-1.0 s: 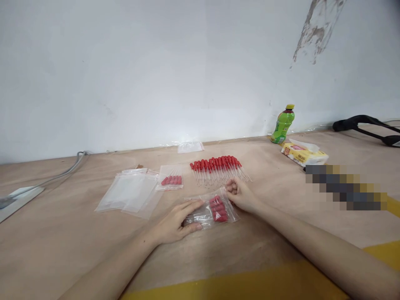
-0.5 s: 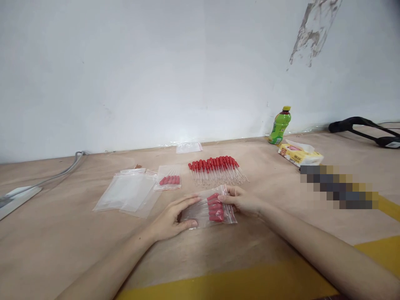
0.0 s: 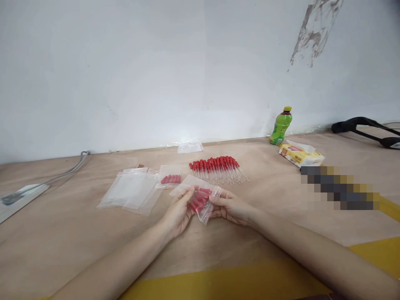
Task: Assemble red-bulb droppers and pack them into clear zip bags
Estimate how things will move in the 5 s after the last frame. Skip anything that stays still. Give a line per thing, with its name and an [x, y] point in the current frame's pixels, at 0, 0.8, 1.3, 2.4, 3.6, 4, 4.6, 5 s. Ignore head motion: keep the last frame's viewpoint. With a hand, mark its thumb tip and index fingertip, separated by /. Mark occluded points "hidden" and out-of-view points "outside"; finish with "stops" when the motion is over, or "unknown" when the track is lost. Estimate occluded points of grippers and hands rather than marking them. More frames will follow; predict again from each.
clear zip bag of droppers: [198, 198] [169, 175] stops
clear zip bag: hidden [136, 190] hidden [206, 210] [209, 208] stops
red-bulb dropper: hidden hidden hidden [216, 161] [222, 204] [212, 209] stops
left hand: [196, 189]/[199, 187] [149, 182]/[145, 177] unknown
right hand: [209, 197]/[203, 194] [222, 192]/[226, 194] [221, 195]/[225, 196] [214, 150]/[214, 151] [231, 202]/[228, 202] [223, 205]/[225, 207] [228, 202]/[224, 200] [228, 168]/[228, 170]

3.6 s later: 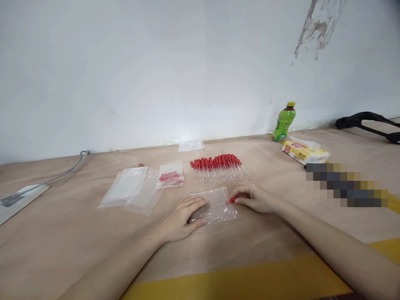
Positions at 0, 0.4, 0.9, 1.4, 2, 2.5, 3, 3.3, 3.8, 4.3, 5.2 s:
red-bulb dropper: [225, 203] [214, 208] stops
red-bulb dropper: hidden hidden hidden hidden [221, 163] [243, 185] [229, 201] [219, 205] [214, 206] stops
red-bulb dropper: hidden hidden hidden hidden hidden hidden hidden hidden hidden [237, 162] [231, 197]
left hand: [206, 221]/[210, 201] [208, 220]/[213, 201] [207, 219]/[212, 199] [202, 214]/[210, 205] [199, 216]/[210, 209] [200, 218]/[210, 206] stops
right hand: [234, 200]/[231, 201] [226, 203]/[227, 206] [230, 200]/[226, 198] [230, 166]/[230, 167] [219, 151]/[219, 152] [252, 168]/[254, 171] [238, 202]/[238, 200] [231, 204]/[230, 203] [237, 163]/[237, 162] [232, 148]/[233, 151] [238, 198]/[238, 195]

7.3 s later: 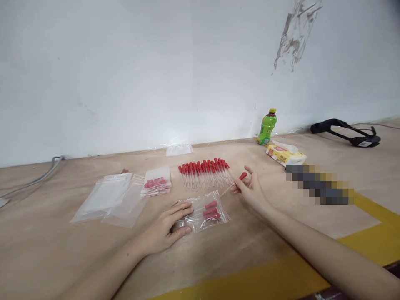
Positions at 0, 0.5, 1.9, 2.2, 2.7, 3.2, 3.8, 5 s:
red-bulb dropper: [236, 183] [231, 188] [202, 208] [202, 208] [202, 208] [202, 208] [202, 208] hidden
red-bulb dropper: hidden hidden hidden [215, 166] [227, 170] [226, 187] [215, 197] [201, 203]
right hand: [235, 178]/[244, 168] [230, 185]/[233, 181] [213, 169]/[216, 171] [209, 169]/[213, 168] [221, 172]/[228, 159] [225, 183]/[231, 178] [223, 197]/[221, 196] [215, 197]/[212, 198]

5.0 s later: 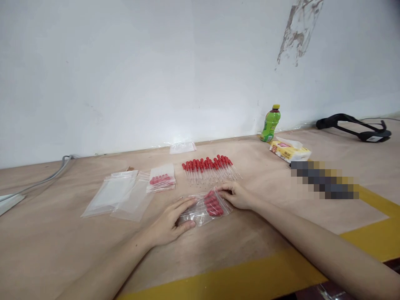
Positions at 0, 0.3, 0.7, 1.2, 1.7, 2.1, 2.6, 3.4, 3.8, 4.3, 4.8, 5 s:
clear zip bag: [206, 208] [206, 207] [210, 194] [184, 202] [150, 177] [145, 181] stops
clear zip bag: hidden hidden hidden hidden [130, 201] [131, 201] [118, 186] [179, 217] [192, 212] [197, 210] stops
red-bulb dropper: hidden hidden hidden hidden hidden hidden hidden hidden [214, 161] [223, 186] [212, 202] [211, 202]
left hand: [193, 223]/[199, 200] [194, 223]/[199, 200] [184, 202]/[181, 188] [185, 197]/[181, 196] [152, 175]/[152, 169] [135, 191]/[128, 193] [102, 181]/[100, 181] [184, 239]/[194, 215] [199, 229]/[207, 211] [201, 222]/[211, 207] [203, 221]/[208, 195] [201, 219]/[204, 193]

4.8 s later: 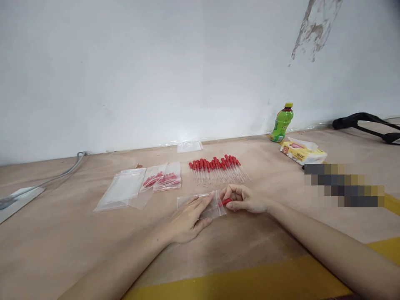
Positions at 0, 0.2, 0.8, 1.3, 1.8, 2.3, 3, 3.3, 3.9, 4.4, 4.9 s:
clear zip bag: [202, 208] [205, 207] [212, 206] [212, 208] [212, 206] stops
red-bulb dropper: [221, 203] [219, 203] [216, 213] [216, 213] [216, 213] [216, 213] [216, 213] [216, 213] [216, 213] [216, 213] hidden
red-bulb dropper: hidden hidden hidden [223, 165] [234, 163] [229, 196] [216, 211] [216, 211] [216, 211] [216, 211] hidden
red-bulb dropper: hidden hidden hidden hidden hidden hidden hidden [226, 166] [238, 165] [230, 195] [220, 202]
left hand: [210, 221]/[215, 195] [208, 219]/[211, 193] [201, 222]/[210, 206] [201, 221]/[212, 210] [200, 222]/[209, 210] [200, 221]/[208, 202] [202, 224]/[210, 207] [201, 222]/[211, 208] [201, 224]/[211, 210] [200, 222]/[209, 202] [201, 222]/[209, 202]
right hand: [230, 206]/[229, 200] [228, 202]/[228, 199] [230, 194]/[230, 205] [218, 158]/[218, 157] [238, 146]/[237, 148] [239, 187]/[239, 187] [233, 184]/[232, 186] [222, 161]/[221, 161] [244, 153]/[242, 157] [240, 191]/[239, 192] [230, 200]/[227, 196]

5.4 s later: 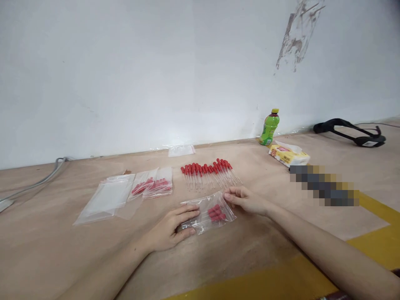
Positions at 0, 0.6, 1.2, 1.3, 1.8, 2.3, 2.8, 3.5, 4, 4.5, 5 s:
red-bulb dropper: hidden hidden [235, 168] [239, 178] [234, 191] [223, 205] [210, 209] [209, 209] [209, 209] [209, 209] hidden
red-bulb dropper: hidden hidden hidden hidden hidden hidden hidden hidden [237, 176] [224, 196] [213, 203]
right hand: [225, 196]/[225, 202] [206, 169]/[207, 164] [232, 164]/[233, 161] [240, 173]/[244, 163] [234, 188]/[237, 180] [231, 207]/[227, 204] [227, 202]/[222, 202] [207, 176]/[207, 175] [232, 176]/[240, 159] [230, 186]/[231, 185] [223, 199]/[217, 198]

